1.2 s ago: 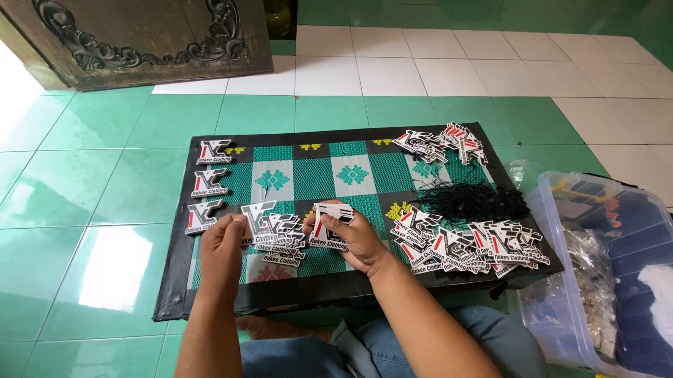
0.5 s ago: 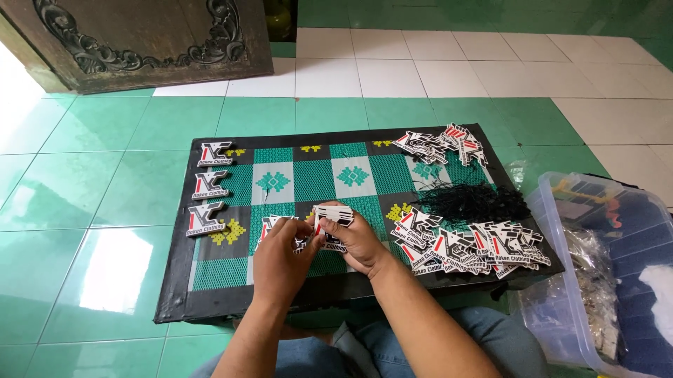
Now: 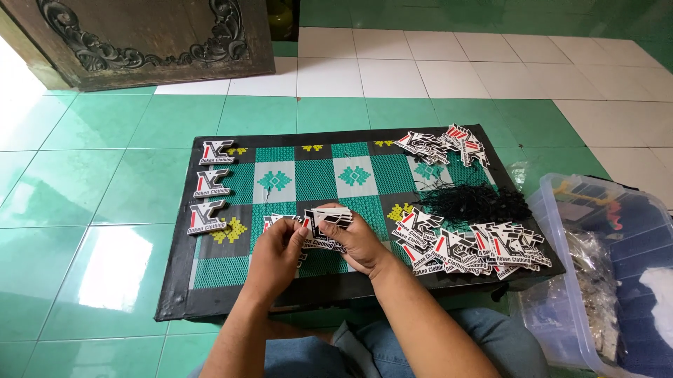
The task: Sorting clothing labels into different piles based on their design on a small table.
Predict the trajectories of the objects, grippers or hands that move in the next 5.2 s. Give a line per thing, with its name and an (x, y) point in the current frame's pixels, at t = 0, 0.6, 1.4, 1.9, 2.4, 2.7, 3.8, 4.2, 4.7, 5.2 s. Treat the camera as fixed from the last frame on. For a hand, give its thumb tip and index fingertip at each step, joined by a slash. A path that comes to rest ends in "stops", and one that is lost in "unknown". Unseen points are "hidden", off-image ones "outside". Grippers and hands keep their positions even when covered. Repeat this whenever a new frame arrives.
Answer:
stack of white logo clothing labels: (331, 228) (331, 228) (328, 229) (328, 229) (330, 228) (329, 226) (324, 204) (313, 211) (315, 208) (318, 208)
small pile of white logo clothing labels: (281, 233) (281, 233) (281, 233) (281, 233) (281, 233) (290, 238) (276, 246) (270, 248) stops
single Noken Clothing label with black back: (322, 228) (318, 227) (209, 252) (263, 216) (287, 232) hidden hidden hidden hidden hidden
left hand: (305, 229)/(305, 238) (305, 229)/(301, 238) (227, 232)/(229, 245) (236, 212)/(252, 222) (297, 240)/(277, 210) (307, 255)/(289, 213) (292, 268)/(283, 223) (292, 268)/(282, 228) stops
right hand: (321, 220)/(316, 209) (321, 220)/(317, 208) (322, 224)/(317, 214) (324, 219)/(319, 209) (324, 220)/(319, 209) (323, 219)/(319, 208) (314, 213)/(325, 197) (312, 216)/(307, 198) (320, 210)/(309, 194) (329, 210)/(318, 198)

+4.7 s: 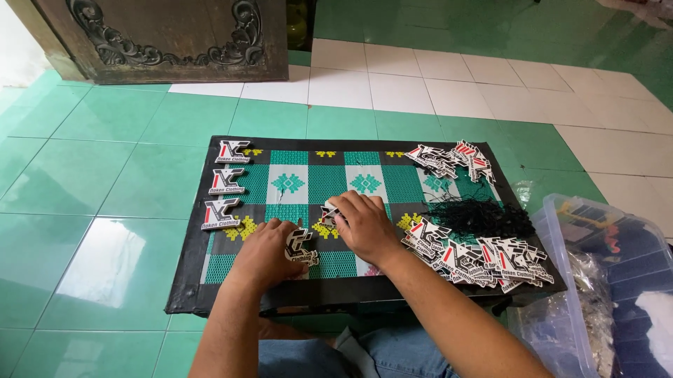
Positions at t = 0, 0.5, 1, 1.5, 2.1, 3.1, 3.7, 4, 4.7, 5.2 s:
stack of white logo clothing labels: (333, 213) (337, 214) (344, 221) (346, 221) (347, 219) (362, 211) stops
small pile of white logo clothing labels: (300, 247) (300, 247) (304, 247) (310, 245) (332, 244) (323, 241) (324, 246) (323, 243) stops
left hand: (303, 272)/(295, 231) (303, 271)/(294, 232) (307, 274)/(300, 233) (313, 269)/(304, 229) (339, 265)/(332, 222) (340, 248)/(331, 236) (322, 268)/(317, 227) (307, 259)/(305, 228) (313, 253)/(307, 231) (314, 251)/(303, 216)
right hand: (338, 216)/(328, 200) (347, 216)/(336, 204) (355, 224)/(351, 211) (353, 225)/(352, 212) (345, 225)/(343, 213) (331, 239)/(319, 223) (331, 245)/(325, 237) (331, 242)/(324, 234) (331, 247)/(314, 226) (329, 244)/(314, 227)

